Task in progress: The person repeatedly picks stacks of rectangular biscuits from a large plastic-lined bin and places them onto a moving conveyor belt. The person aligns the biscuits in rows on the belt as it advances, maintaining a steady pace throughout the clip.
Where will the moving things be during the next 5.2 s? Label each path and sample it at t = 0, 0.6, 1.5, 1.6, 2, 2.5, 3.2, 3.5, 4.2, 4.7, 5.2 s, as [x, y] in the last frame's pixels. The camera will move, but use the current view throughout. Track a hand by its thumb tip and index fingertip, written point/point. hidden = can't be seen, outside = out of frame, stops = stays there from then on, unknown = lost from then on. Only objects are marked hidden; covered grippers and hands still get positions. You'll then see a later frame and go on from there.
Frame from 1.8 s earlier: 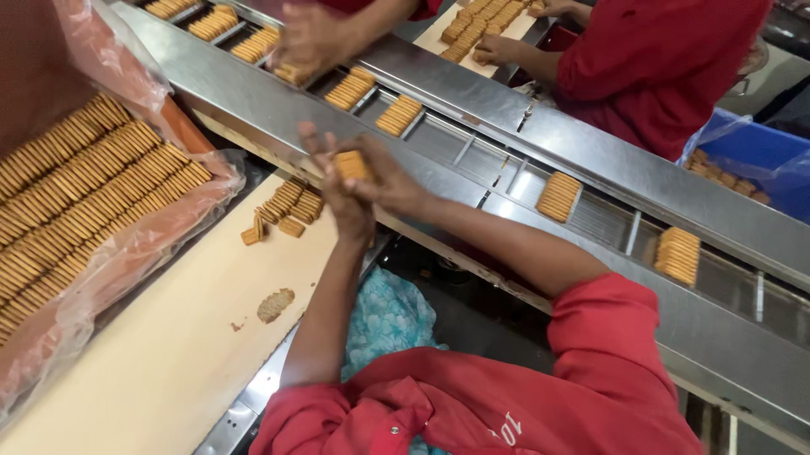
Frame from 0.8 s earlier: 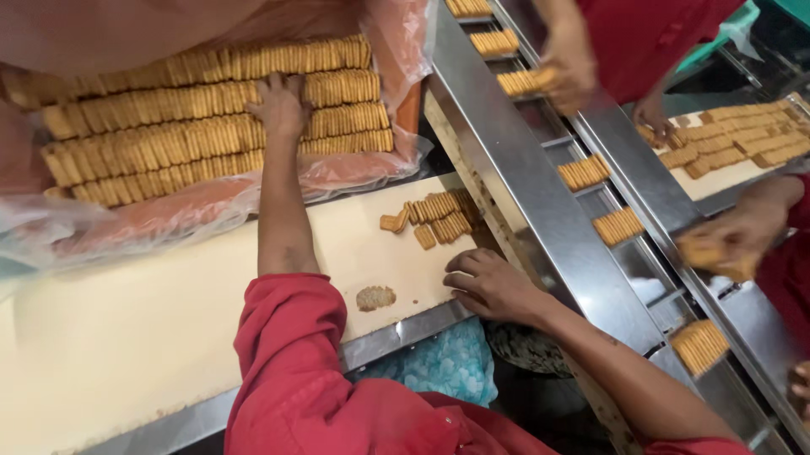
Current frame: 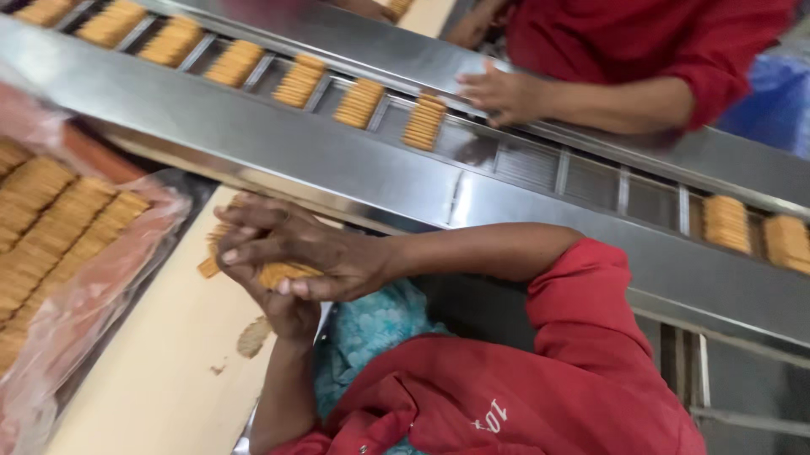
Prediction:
stack of biscuits: [278, 269] [480, 143] [540, 215] [540, 215] hidden hidden hidden hidden hidden hidden hidden
small stack of biscuits: [211, 263] [211, 263] [211, 263] [211, 263] [203, 267] [231, 294] [237, 315] [242, 310] [416, 129] [357, 120] hidden
row of biscuits: [220, 221] [220, 221] [220, 221] [220, 221] [220, 221] [220, 221] [220, 221] [220, 221] [220, 221] [220, 221] [189, 265]
left hand: [288, 276]/[249, 234] [395, 230]/[398, 215] [217, 279]/[169, 271] [214, 268]/[172, 265] [196, 274]/[184, 277] [220, 312]/[210, 303] [229, 317]/[209, 303] [215, 330]/[192, 319] [199, 328]/[190, 319] [189, 315]/[147, 309] [172, 303]/[153, 296]
right hand: [290, 289]/[241, 250] [458, 152]/[462, 137] [262, 272]/[253, 226] [250, 269]/[245, 220] [235, 271]/[232, 224] [231, 314]/[214, 279] [255, 335]/[222, 301] [248, 332]/[228, 310] [409, 148]/[399, 122] [259, 155]/[254, 151] [225, 235]/[201, 214]

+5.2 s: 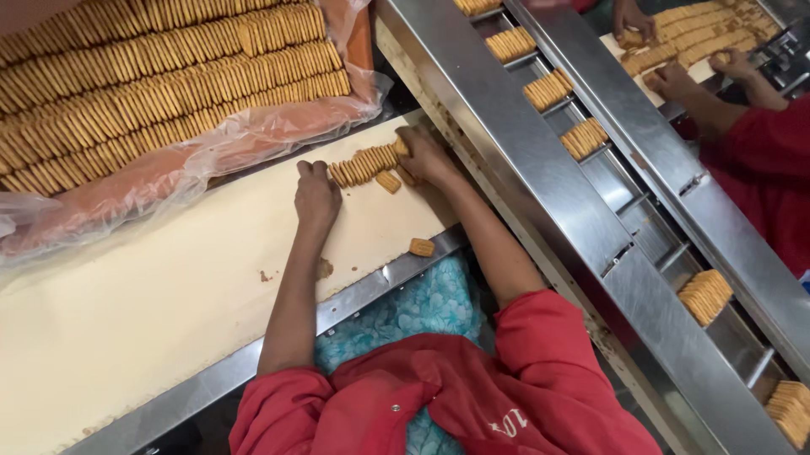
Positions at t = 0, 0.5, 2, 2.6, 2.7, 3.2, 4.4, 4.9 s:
row of biscuits: [364, 164] [316, 179] [422, 170] [422, 170] [422, 170] [422, 170] [362, 191] [339, 195]
stack of biscuits: hidden hidden [595, 163] [536, 182] [555, 169] [607, 189] hidden hidden
left hand: [331, 183]/[323, 168] [277, 191]/[267, 174] [288, 186]/[260, 172] [531, 188]/[522, 141] [557, 179]/[545, 121] [509, 243]/[519, 228] [357, 199]/[345, 185] [348, 195]/[331, 185]
right hand: [403, 162]/[397, 133] [362, 178]/[353, 151] [573, 174]/[585, 145] [551, 192]/[546, 145] [561, 192]/[556, 146] [592, 191]/[595, 179] [372, 212]/[361, 180] [549, 138]/[563, 108]

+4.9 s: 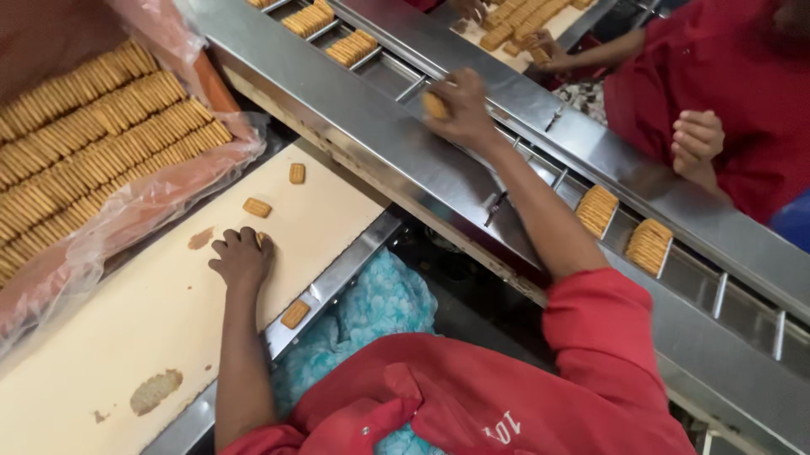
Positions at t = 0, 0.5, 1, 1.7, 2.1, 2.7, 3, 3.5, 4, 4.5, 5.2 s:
row of biscuits: [253, 240] [225, 251] [181, 224] [476, 114] [448, 122] [502, 182] hidden hidden hidden hidden hidden
stack of biscuits: hidden hidden hidden hidden [99, 99] [82, 83] outside outside [411, 70] hidden hidden
stack of biscuits: hidden hidden hidden hidden hidden hidden hidden hidden hidden [108, 75] [213, 234]
left hand: [269, 236]/[251, 232] [250, 256]/[231, 239] [184, 237]/[180, 216] [445, 160]/[435, 118] [246, 151]/[236, 135] [142, 87]/[107, 62] [228, 24]/[211, 2] outside outside [138, 72]/[109, 52] [245, 238]/[224, 225]
right hand: [423, 118]/[425, 86] [287, 155]/[290, 155] [202, 230]/[188, 203] [473, 137]/[474, 106] [443, 125]/[442, 113] [290, 227]/[276, 220] [327, 255]/[323, 254] [332, 253]/[308, 250] [347, 256]/[340, 256] [326, 231]/[309, 227] [167, 130]/[147, 109]

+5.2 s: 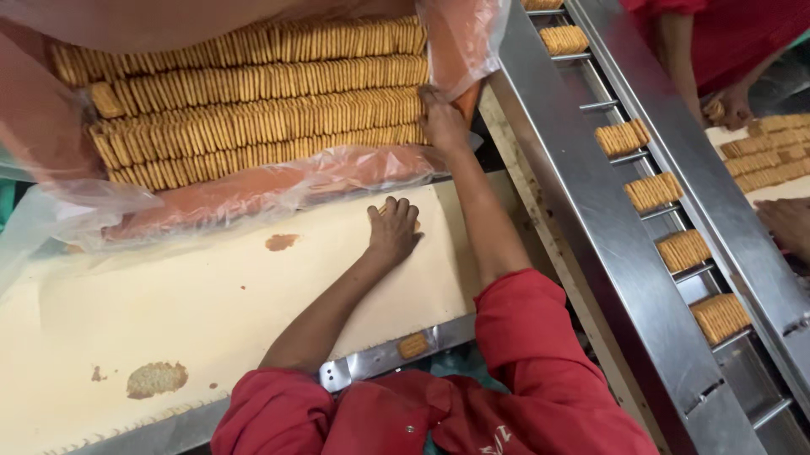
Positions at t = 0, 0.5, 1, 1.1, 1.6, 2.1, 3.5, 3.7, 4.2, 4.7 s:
stack of biscuits: [397, 217] [377, 225] [380, 217] [377, 220] [482, 138] [627, 156] hidden hidden hidden hidden
stack of biscuits: hidden hidden hidden hidden hidden hidden [399, 217] [421, 202] [625, 160] hidden
stack of biscuits: hidden hidden hidden hidden hidden hidden [357, 214] [377, 217] [411, 190] [620, 116]
left hand: [419, 237]/[409, 215] [398, 224]/[392, 215] [403, 232]/[383, 210] [400, 231]/[383, 208] [469, 141]/[465, 109] [454, 204]/[463, 195] [393, 232]/[384, 206] [393, 232]/[385, 209] [419, 200]/[411, 178] [606, 101]/[593, 53]
right hand: [421, 118]/[419, 94] [425, 142]/[433, 122] [397, 204]/[390, 202] [397, 208]/[394, 203] [480, 162]/[486, 119] [612, 163]/[616, 141] [396, 240]/[398, 207] [411, 220]/[413, 181] [612, 153]/[621, 139] [605, 131]/[618, 92]

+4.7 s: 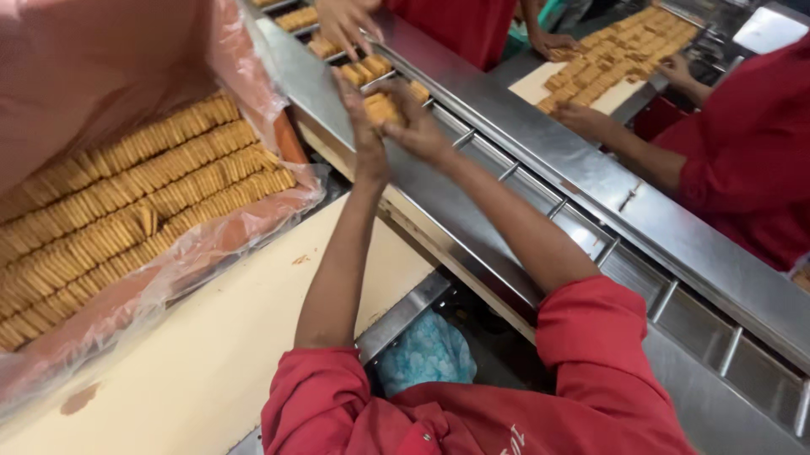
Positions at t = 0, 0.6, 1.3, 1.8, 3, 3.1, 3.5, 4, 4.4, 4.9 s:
stack of biscuits: hidden hidden [88, 216] [171, 194] [285, 278] [290, 264] [370, 67] [411, 112] stops
stack of biscuits: hidden hidden outside [114, 210] [226, 292] [243, 286] [252, 182] [359, 75] [378, 65] [291, 111]
left hand: [351, 105]/[332, 71] [56, 282]/[31, 264] [67, 244]/[47, 228] [165, 204]/[163, 199] [289, 293]/[268, 272] [287, 294]/[269, 271] [294, 210]/[277, 181] [395, 76]/[383, 67] [377, 62]/[360, 42] [34, 284]/[8, 274]
right hand: [380, 125]/[375, 90] [296, 123]/[280, 104] [83, 243]/[62, 215] [166, 213]/[167, 192] [293, 296]/[278, 268] [289, 277]/[271, 245] [365, 91]/[362, 54] [416, 74]/[417, 66] [403, 71]/[394, 55] [174, 199]/[154, 191]

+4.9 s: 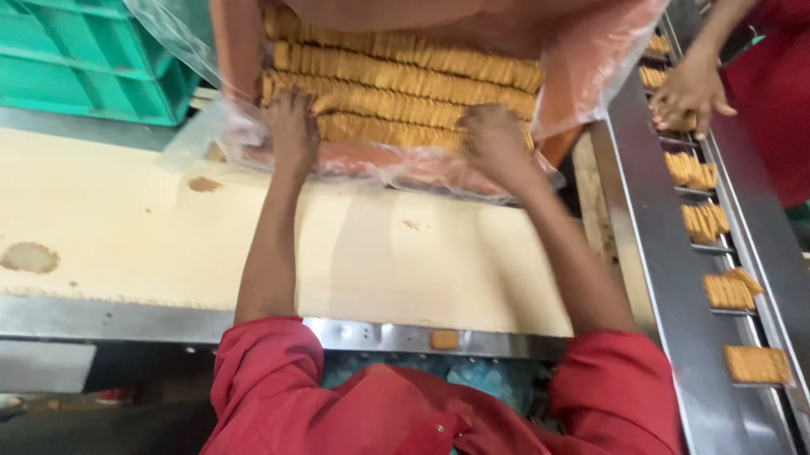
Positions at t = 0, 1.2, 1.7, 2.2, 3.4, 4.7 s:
stack of biscuits: [289, 101] [380, 280] [449, 244] [456, 271] [467, 277] [720, 301]
stack of biscuits: hidden [297, 131] [297, 131] [297, 131] [306, 121] [472, 257]
left hand: [324, 123]/[320, 105] [396, 304]/[395, 280] [440, 237]/[430, 195] [332, 145]/[333, 129] [324, 139]/[324, 118] [462, 269]/[471, 251]
right hand: [471, 144]/[464, 127] [504, 165]/[521, 154] [445, 262]/[447, 227] [449, 287]/[456, 257] [455, 288]/[465, 257] [712, 294]/[723, 280]

